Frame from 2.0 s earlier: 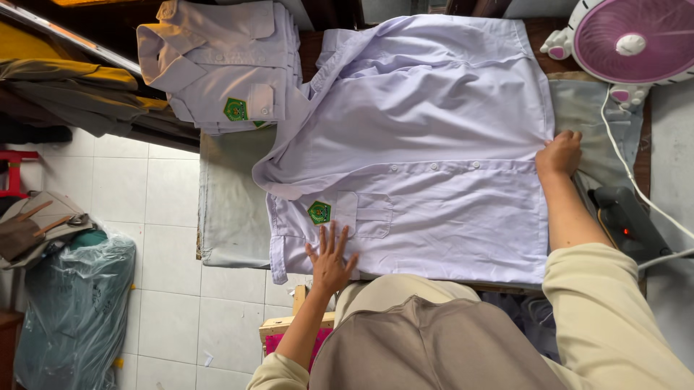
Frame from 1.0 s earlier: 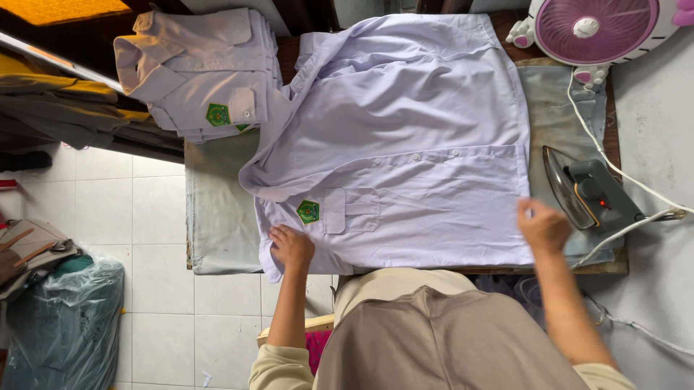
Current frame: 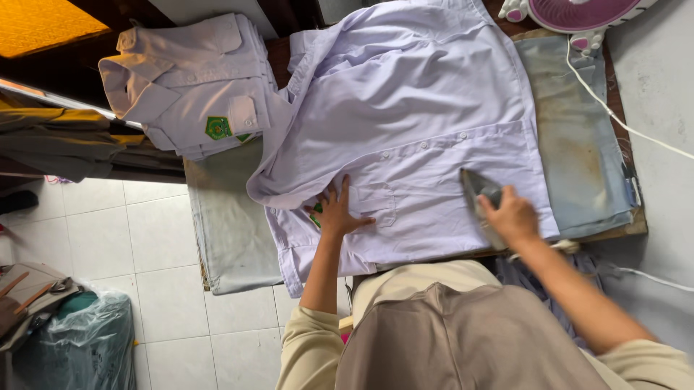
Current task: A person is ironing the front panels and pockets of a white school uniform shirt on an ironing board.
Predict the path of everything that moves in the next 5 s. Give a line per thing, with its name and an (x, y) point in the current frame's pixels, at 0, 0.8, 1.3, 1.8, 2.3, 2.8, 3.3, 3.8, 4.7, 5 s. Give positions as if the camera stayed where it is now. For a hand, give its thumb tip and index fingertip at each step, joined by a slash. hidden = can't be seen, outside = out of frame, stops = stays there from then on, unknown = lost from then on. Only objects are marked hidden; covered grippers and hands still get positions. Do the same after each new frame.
white school uniform shirt: (403, 141) (399, 136) (402, 138) (396, 137) (403, 136) (394, 134) (393, 134) (398, 125) (408, 122) (399, 118)
electric clothes iron: (488, 206) (448, 183) (449, 185) (450, 170) (460, 193) (487, 155) (492, 170) (510, 179) (530, 131) (524, 160)
left hand: (375, 225)/(346, 174) (369, 219)/(336, 165) (369, 220)/(337, 166) (369, 219)/(337, 166) (372, 219)/(340, 167) (370, 219)/(339, 167) (369, 217)/(338, 165) (419, 122)/(410, 115) (474, 98)/(478, 77) (403, 130)/(407, 119)
right hand: (482, 199)/(503, 198) (441, 167)/(464, 169) (441, 167)/(464, 168) (442, 153)/(464, 154) (449, 178)/(471, 179) (482, 133)/(506, 134) (485, 154)/(510, 156) (502, 171)/(526, 175) (526, 118)/(549, 123) (508, 160)/(533, 159)

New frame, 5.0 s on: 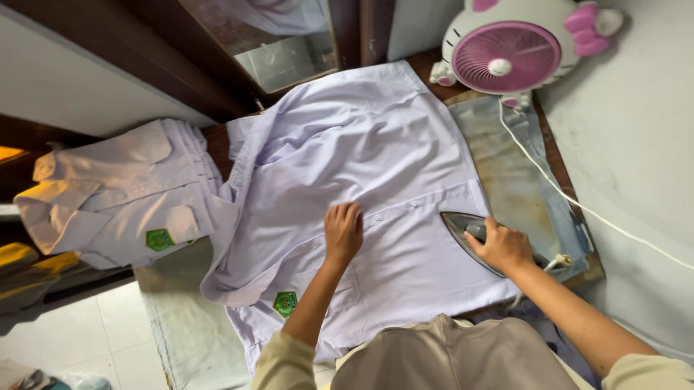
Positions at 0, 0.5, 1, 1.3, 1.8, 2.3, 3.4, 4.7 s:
white school uniform shirt: (352, 206) (354, 216) (353, 221) (354, 220) (357, 222) (356, 221) stops
electric clothes iron: (480, 238) (478, 228) (469, 215) (462, 206) (456, 216) (468, 244) (505, 294) (481, 292)
left hand: (359, 216)/(361, 207) (338, 273)/(332, 257) (332, 312)/(293, 263) (335, 312)/(293, 263) (337, 310)/(293, 262) (332, 302)/(292, 264) (327, 298)/(294, 267) (324, 299)/(293, 267)
right hand: (466, 237)/(490, 231) (459, 242)/(474, 229) (452, 221)/(473, 205) (440, 199)/(464, 191) (436, 205)/(459, 200) (452, 236)/(474, 231) (484, 308)/(502, 296) (467, 314)/(476, 300)

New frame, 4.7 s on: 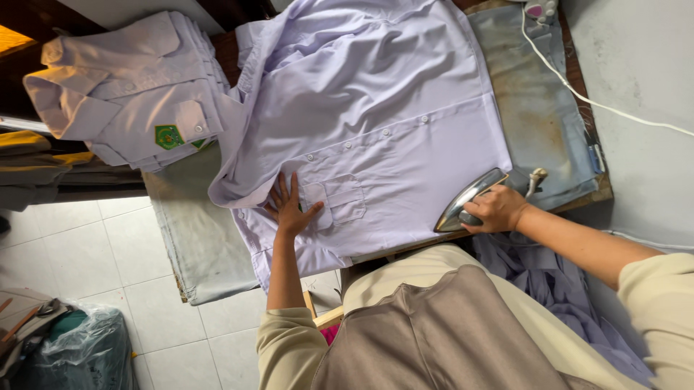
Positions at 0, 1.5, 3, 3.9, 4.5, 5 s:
white school uniform shirt: (363, 125) (369, 122) (357, 122) (358, 119) (360, 118) (340, 120)
electric clothes iron: (479, 202) (435, 196) (382, 177) (364, 180) (364, 179) (368, 198)
left hand: (323, 203)/(293, 173) (364, 127)/(350, 105) (286, 162)/(281, 164) (281, 139)/(275, 143) (281, 140)/(277, 142) (272, 173)/(256, 151)
right hand: (463, 224)/(473, 210) (425, 187)/(449, 188) (368, 167)/(392, 168) (353, 166)/(378, 171) (355, 165)/(379, 170) (355, 188)/(381, 192)

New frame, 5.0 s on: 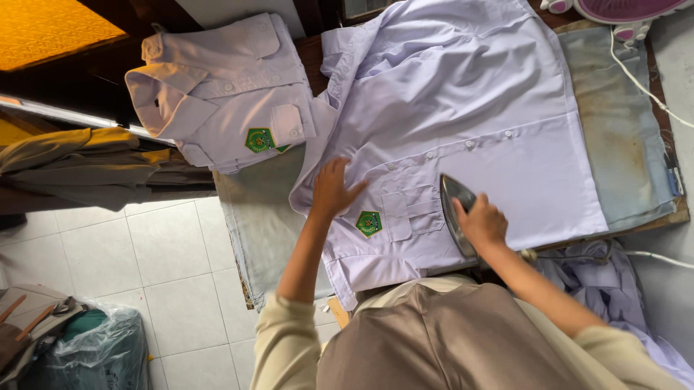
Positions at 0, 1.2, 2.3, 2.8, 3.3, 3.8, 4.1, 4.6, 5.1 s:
white school uniform shirt: (447, 135) (441, 136) (437, 134) (442, 138) (432, 137) (439, 134) stops
electric clothes iron: (463, 214) (420, 196) (422, 207) (420, 197) (389, 222) (375, 191) (387, 209) (377, 208) (376, 208)
left hand: (368, 185)/(350, 161) (329, 175)/(318, 181) (332, 163)/(319, 163) (332, 184)/(327, 186) (330, 179)/(326, 184) (324, 174)/(320, 176) (321, 174)/(317, 175) (330, 180)/(328, 180) (322, 179)/(315, 179)
right hand: (451, 203)/(476, 208) (406, 180)/(431, 182) (412, 192)/(435, 200) (407, 182)/(432, 182) (379, 212)/(401, 213) (363, 173)/(387, 174) (376, 194)/(400, 198) (368, 194)/(389, 198) (365, 195)/(388, 195)

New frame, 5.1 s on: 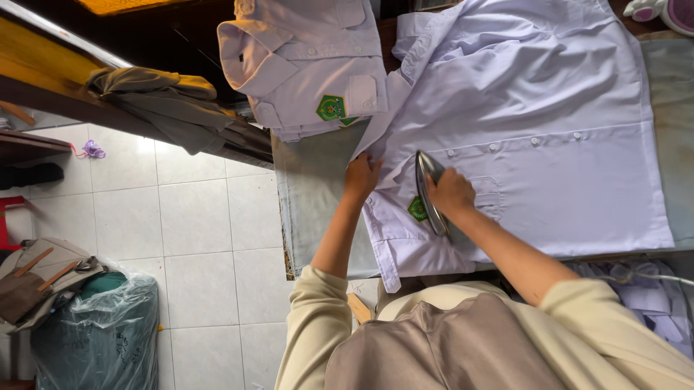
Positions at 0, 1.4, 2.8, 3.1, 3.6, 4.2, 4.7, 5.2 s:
white school uniform shirt: (510, 128) (503, 129) (478, 140) (476, 140) (474, 139) (475, 136) (478, 134) (481, 136)
electric clothes iron: (435, 193) (407, 204) (412, 226) (399, 226) (400, 227) (429, 224) (412, 225) (432, 205)
left hand: (380, 159)/(371, 159) (369, 175)/(367, 172) (366, 254)/(365, 262) (366, 254)/(365, 262) (368, 259)/(367, 265) (367, 259)/(367, 265) (367, 260)/(367, 265) (402, 248)/(396, 242)
right hand: (426, 177)/(447, 181) (391, 188)/(414, 189) (394, 233)/(412, 216) (383, 241)/(395, 221) (385, 239)/(393, 220) (420, 241)/(427, 223) (403, 243)/(405, 225) (410, 205)/(429, 191)

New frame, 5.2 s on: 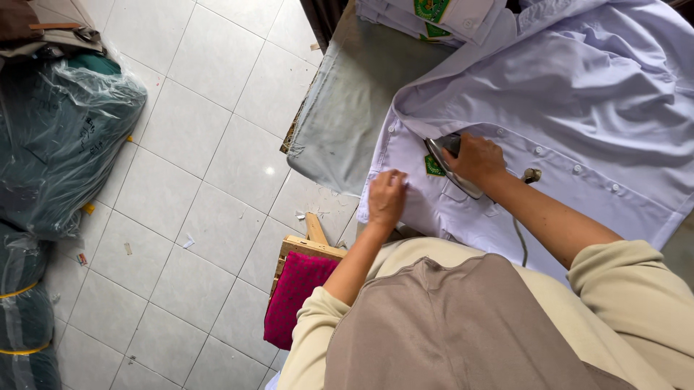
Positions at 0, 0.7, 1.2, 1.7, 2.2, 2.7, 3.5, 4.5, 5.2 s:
white school uniform shirt: (542, 134) (544, 133) (542, 141) (542, 141) (543, 151) (549, 148) (548, 146) (553, 147) (565, 154)
electric clothes iron: (460, 163) (481, 198) (463, 193) (520, 247) (552, 261) (488, 236) (515, 260) (494, 248) (630, 288)
left hand: (405, 185)/(404, 176) (401, 186)/(402, 190) (407, 252)/(394, 243) (417, 239)/(420, 242) (421, 232)/(422, 240) (416, 229)/(414, 234) (415, 228)/(413, 234) (412, 228)/(409, 230) (421, 238)/(425, 249)
right hand: (441, 149)/(465, 150) (460, 198)/(485, 193) (439, 191)/(462, 185) (499, 248)/(522, 241) (535, 262)/(561, 257) (466, 237)/(484, 228) (493, 266)/(512, 260) (469, 254)/(487, 247) (627, 281)/(655, 286)

